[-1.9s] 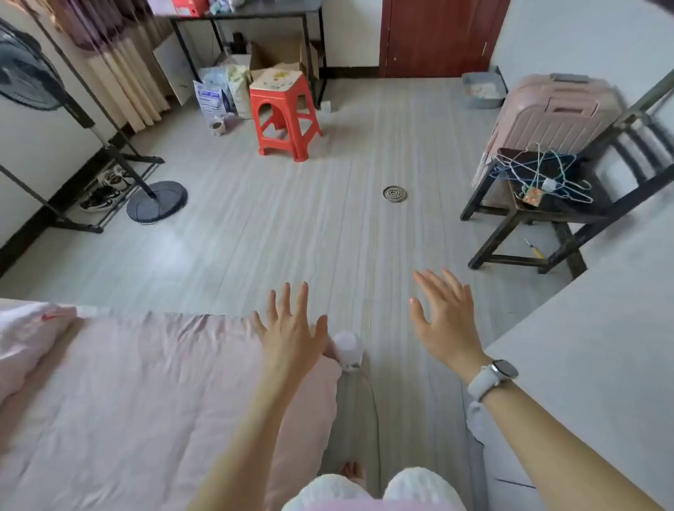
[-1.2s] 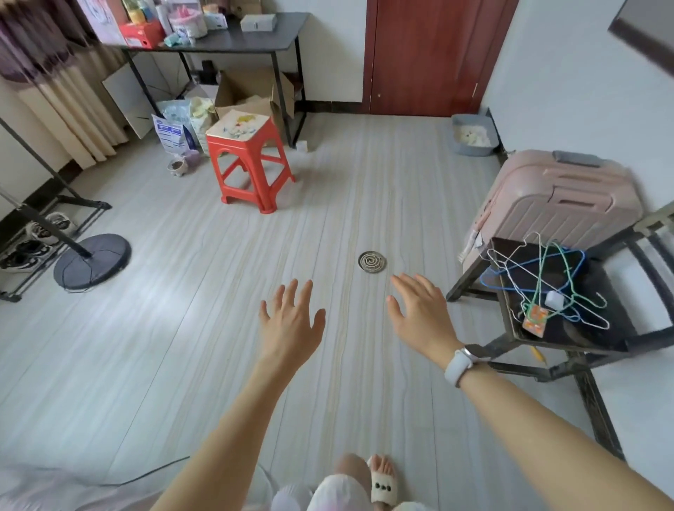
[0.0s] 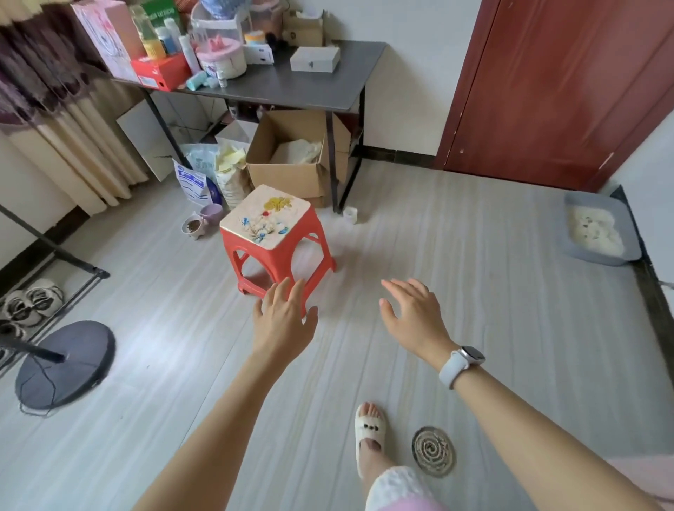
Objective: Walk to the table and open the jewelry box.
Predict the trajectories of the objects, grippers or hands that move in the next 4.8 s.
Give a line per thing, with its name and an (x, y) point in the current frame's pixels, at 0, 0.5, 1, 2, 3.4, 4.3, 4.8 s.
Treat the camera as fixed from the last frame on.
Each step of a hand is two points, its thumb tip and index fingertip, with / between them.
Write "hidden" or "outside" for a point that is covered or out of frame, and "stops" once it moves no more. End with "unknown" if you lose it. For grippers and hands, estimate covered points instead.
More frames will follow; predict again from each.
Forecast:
grey jewelry box: (315, 59) (315, 59) (315, 59) (315, 59) (293, 75) (288, 76) (288, 78)
left hand: (313, 305)/(301, 276) (323, 166)/(312, 151) (323, 94)/(318, 85) (304, 65)/(298, 62) (282, 78)/(273, 67) (275, 80)/(267, 70) (274, 83)/(264, 76)
right hand: (382, 298)/(383, 280) (363, 160)/(365, 154) (355, 87)/(357, 83) (330, 58)/(328, 58) (301, 78)/(312, 72) (283, 87)/(285, 80) (294, 80)/(306, 73)

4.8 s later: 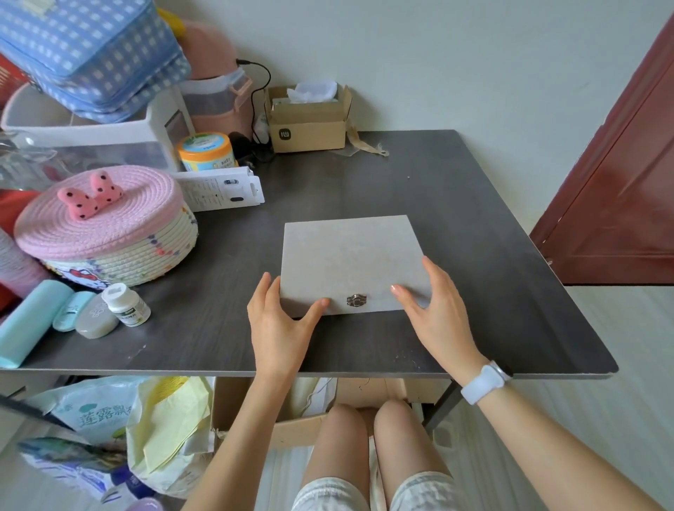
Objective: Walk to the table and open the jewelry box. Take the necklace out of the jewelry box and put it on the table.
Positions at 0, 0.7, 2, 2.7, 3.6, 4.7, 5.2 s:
grey jewelry box: (353, 263) (354, 246) (321, 236) (318, 236) (323, 231) (337, 230) (337, 230)
silver necklace with heart pendant: hidden hidden hidden hidden (275, 136) (427, 176) (441, 192)
thin silver necklace with small charm: hidden hidden hidden hidden hidden (454, 220) (460, 266)
left hand: (324, 299)/(278, 271) (281, 170)/(272, 164) (263, 145)/(276, 137) (253, 151)/(264, 141) (256, 152)/(259, 131) (354, 186)/(368, 188) (352, 155)/(364, 159)
right hand: (393, 287)/(418, 254) (401, 190)/(423, 153) (296, 160)/(298, 168) (281, 149)/(289, 161) (280, 74)/(278, 74) (470, 122)/(467, 110) (476, 173)/(465, 172)

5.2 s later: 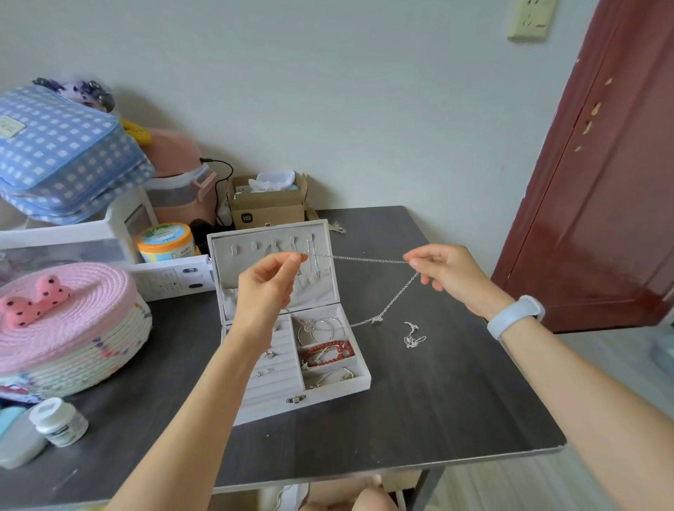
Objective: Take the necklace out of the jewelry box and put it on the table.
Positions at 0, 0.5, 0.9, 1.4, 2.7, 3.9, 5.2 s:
silver necklace with heart pendant: (377, 284) (358, 324) (368, 306) (402, 290) (361, 304) (361, 312) (361, 312)
thin silver necklace with small charm: (413, 336) (413, 336) (413, 336) (413, 336) (413, 336) (402, 323) (390, 292)
left hand: (297, 255)/(307, 258) (338, 279)/(348, 285) (350, 234)/(354, 237) (382, 291)/(409, 298) (364, 332)/(357, 317) (406, 343)/(383, 302) (378, 263)/(380, 261)
right hand: (411, 260)/(402, 259) (398, 275)/(385, 266) (365, 299)/(349, 304) (399, 246)/(386, 251) (380, 283)/(373, 285) (390, 295)/(393, 296) (397, 307)/(400, 316)

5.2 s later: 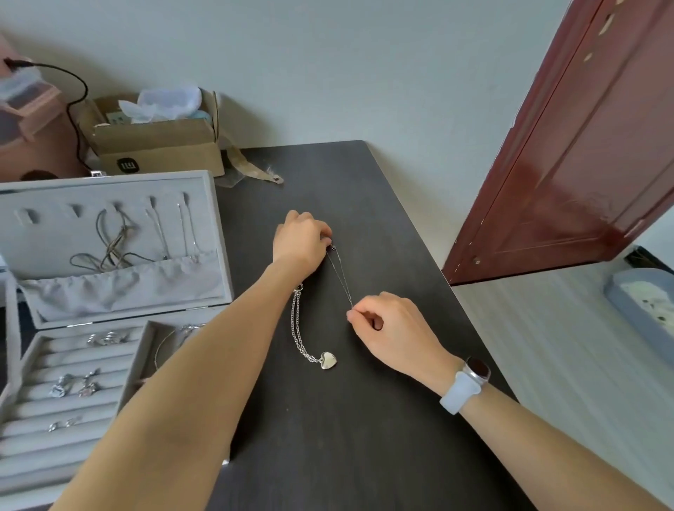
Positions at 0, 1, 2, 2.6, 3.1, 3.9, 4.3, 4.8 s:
fine silver chain necklace: (158, 229) (158, 229) (153, 231) (100, 216) (53, 248) (422, 408) (368, 355) (348, 414)
left hand: (325, 233)/(328, 228) (79, 309)/(69, 265) (79, 330)/(73, 294) (83, 334)/(73, 294) (141, 267)/(152, 230) (347, 286)/(365, 318) (293, 282)/(308, 302) (271, 232)/(284, 247)
right hand: (348, 310)/(353, 320) (191, 275)/(180, 252) (158, 207)/(173, 213) (101, 125)/(101, 132) (94, 115)/(76, 142) (451, 276)/(464, 296) (433, 353)/(416, 358) (334, 368)/(310, 383)

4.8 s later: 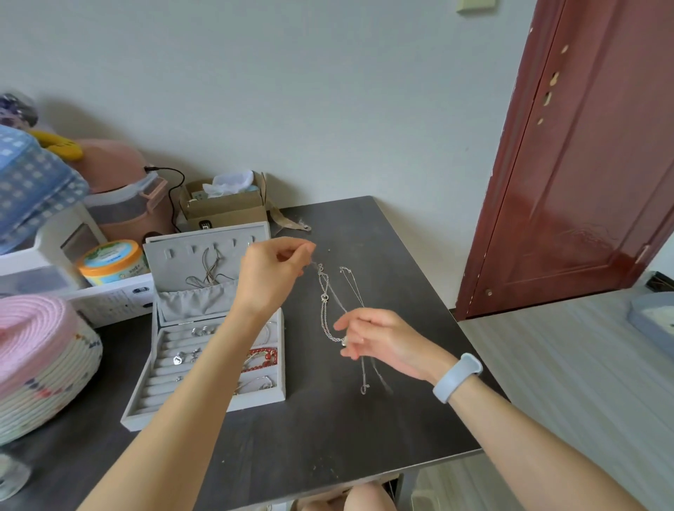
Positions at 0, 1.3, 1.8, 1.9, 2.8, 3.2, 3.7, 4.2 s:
fine silver chain necklace: (353, 332) (377, 292) stops
silver necklace with round pendant: (253, 254) (253, 254) (253, 254) (253, 254) (248, 246) (248, 246) (244, 238) (231, 223)
left hand: (310, 242)/(316, 249) (387, 334)/(382, 320) (390, 326)/(388, 302) (367, 314)/(362, 300) (209, 254)/(206, 233) (205, 257)/(199, 234) (200, 263)/(196, 235) (237, 243)/(230, 212)
right hand: (347, 324)/(333, 330) (387, 264)/(373, 256) (367, 261)/(362, 252) (359, 254)/(354, 244) (253, 250)/(254, 255) (251, 246)/(256, 254) (238, 202)/(242, 207) (226, 142)/(220, 153)

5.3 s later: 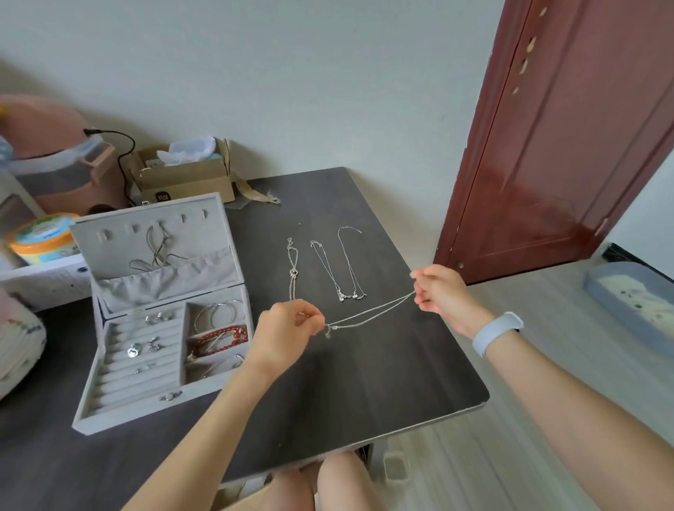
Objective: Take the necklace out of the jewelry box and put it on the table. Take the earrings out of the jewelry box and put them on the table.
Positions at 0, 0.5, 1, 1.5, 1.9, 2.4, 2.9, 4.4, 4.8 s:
silver necklace with round pendant: (369, 313) (334, 290) (343, 307) (334, 289) (344, 255) (388, 256) (371, 254) (347, 259) (347, 259)
left hand: (318, 319)/(324, 323) (319, 243)/(329, 245) (280, 264)/(291, 265) (327, 246)/(334, 245) (293, 239)/(301, 240) (380, 280)/(384, 281) (386, 290)/(380, 290) (131, 345)/(132, 323) (119, 342)/(139, 328)
right hand: (419, 280)/(410, 277) (339, 313)/(323, 312) (409, 291)/(400, 297) (334, 304)/(318, 278) (381, 266)/(366, 274) (391, 225)/(389, 226) (367, 215)/(361, 214) (159, 314)/(159, 303) (159, 313)/(163, 307)

